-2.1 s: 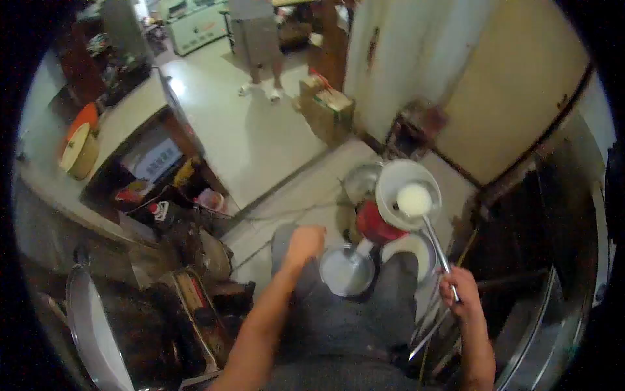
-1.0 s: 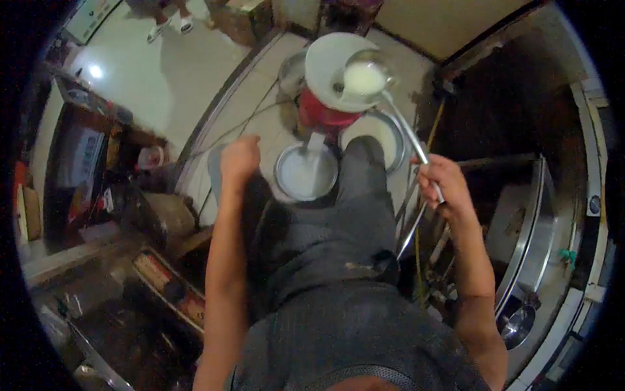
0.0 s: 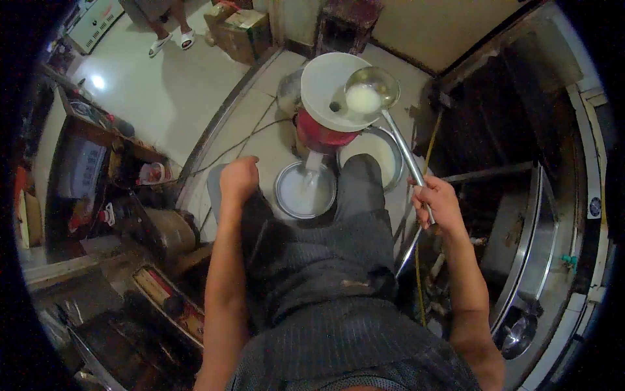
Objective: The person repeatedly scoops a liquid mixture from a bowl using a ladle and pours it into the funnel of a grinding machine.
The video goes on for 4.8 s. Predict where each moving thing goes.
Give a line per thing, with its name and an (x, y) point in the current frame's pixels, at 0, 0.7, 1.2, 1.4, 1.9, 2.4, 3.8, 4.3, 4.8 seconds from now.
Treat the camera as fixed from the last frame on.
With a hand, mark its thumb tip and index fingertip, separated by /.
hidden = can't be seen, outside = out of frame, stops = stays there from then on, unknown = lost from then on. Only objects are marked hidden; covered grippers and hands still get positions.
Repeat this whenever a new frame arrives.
long-handled metal ladle: (394, 129) (398, 129) (393, 133) (417, 129) (408, 169) (386, 162) (430, 163) (430, 132) (402, 133)
right hand: (417, 190)/(410, 183) (414, 195)/(414, 196) (415, 205)/(421, 188) (420, 205)/(424, 190) (402, 194)/(404, 194) (381, 180)/(381, 185) (444, 204)/(436, 206) (474, 194)/(459, 195) (439, 189)/(426, 190)

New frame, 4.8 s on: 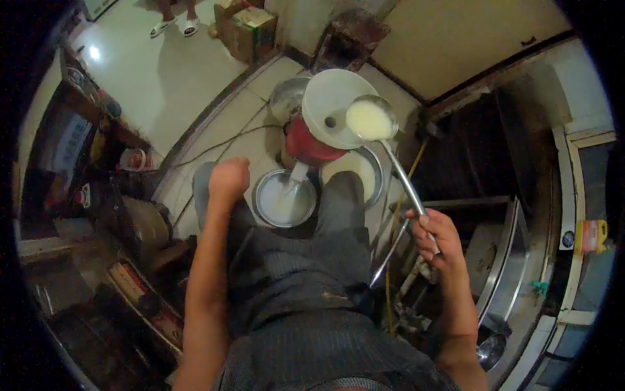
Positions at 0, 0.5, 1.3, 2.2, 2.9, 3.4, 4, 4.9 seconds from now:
long-handled metal ladle: (394, 161) (393, 155) (401, 160) (406, 162) (401, 154) (404, 150) (395, 153) (373, 199)
right hand: (424, 217)/(410, 216) (418, 213)/(407, 211) (417, 220)/(411, 220) (420, 223)/(411, 220) (416, 218)/(409, 213) (418, 218)/(415, 218) (409, 229)/(417, 210) (368, 222)/(369, 222)

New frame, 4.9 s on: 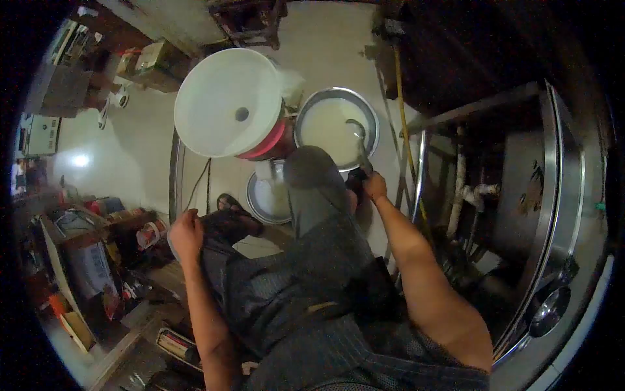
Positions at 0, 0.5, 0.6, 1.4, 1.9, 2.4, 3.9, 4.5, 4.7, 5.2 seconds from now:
long-handled metal ladle: (360, 149) (347, 162) (350, 162) (362, 149) (318, 126) (263, 164) (279, 180) (273, 172) (269, 173) (271, 166)
left hand: (195, 219)/(194, 213) (195, 219)/(194, 213) (194, 219)/(192, 213) (191, 218)/(191, 214) (188, 218)/(192, 216) (198, 226)/(197, 222) stops
right hand: (365, 178)/(368, 176) (359, 192)/(360, 196) (360, 194)/(362, 197) (395, 191)/(388, 193) (416, 203)/(396, 204) (347, 225)/(338, 220) (340, 238)/(341, 233) (336, 236)/(334, 228) (334, 239)/(333, 231) (337, 229)/(334, 220)

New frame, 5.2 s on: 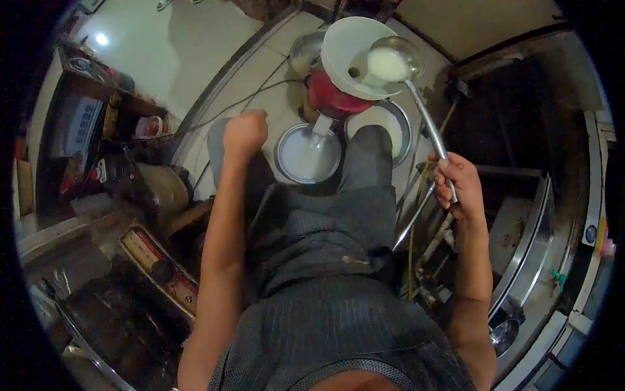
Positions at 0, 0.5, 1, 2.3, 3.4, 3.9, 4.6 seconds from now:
long-handled metal ladle: (416, 100) (416, 100) (421, 96) (424, 99) (412, 143) (389, 151) (399, 146)
left hand: (262, 119)/(261, 118) (262, 118)/(262, 116) (262, 118)/(262, 119) (266, 118)/(267, 118) (274, 130)/(270, 123) (274, 131)/(270, 124) (275, 124)/(274, 121)
right hand: (442, 161)/(432, 159) (442, 161)/(432, 158) (443, 160)/(434, 158) (435, 165)/(437, 168) (399, 168)/(403, 164) (383, 175)/(385, 170) (396, 181)/(394, 180)

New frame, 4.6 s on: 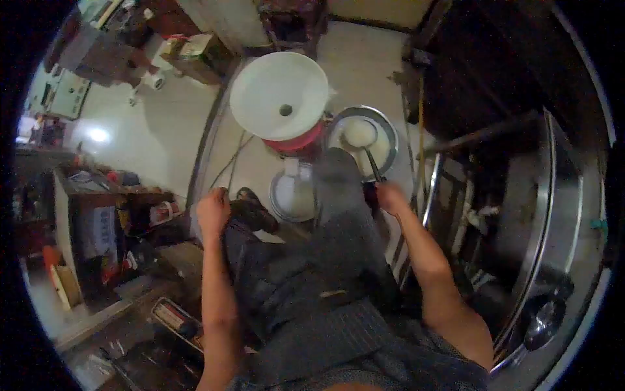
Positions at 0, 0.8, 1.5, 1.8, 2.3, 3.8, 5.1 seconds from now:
long-handled metal ladle: (369, 156) (382, 153) (330, 107) (295, 118) (296, 119) (298, 114) (308, 111)
left hand: (224, 197)/(223, 194) (216, 197)/(216, 194) (214, 195)/(216, 193) (211, 194)/(213, 190) (213, 191)/(215, 187) stops
right hand: (379, 193)/(377, 192) (409, 188)/(401, 194) (407, 165)/(391, 175) (354, 165)/(349, 176) (348, 172)/(347, 179) (349, 172)/(350, 175) (354, 174)/(356, 177)

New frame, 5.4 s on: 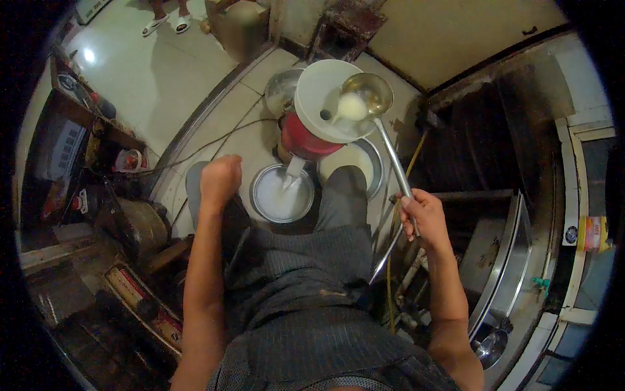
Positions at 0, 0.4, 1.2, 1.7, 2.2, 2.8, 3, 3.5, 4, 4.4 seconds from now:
long-handled metal ladle: (385, 137) (384, 137) (396, 171) (387, 182) (387, 191) (362, 195) (375, 193) (401, 193) (432, 184) (452, 159)
left hand: (235, 163)/(237, 162) (236, 165)/(238, 162) (301, 263)/(301, 262) (319, 263)/(316, 263) (317, 233)/(311, 232) (297, 211)/(292, 209) (290, 215)/(287, 212) (300, 204)/(295, 202) (304, 201)/(299, 198) (304, 200)/(300, 197)
right hand: (403, 198)/(399, 200) (398, 204)/(397, 201) (391, 210)/(392, 213) (384, 215)/(389, 214) (383, 218)/(385, 218) (360, 221)/(358, 223) (373, 221)/(373, 225) (407, 224)/(406, 228) (449, 225)/(441, 229) (482, 217)/(470, 223)

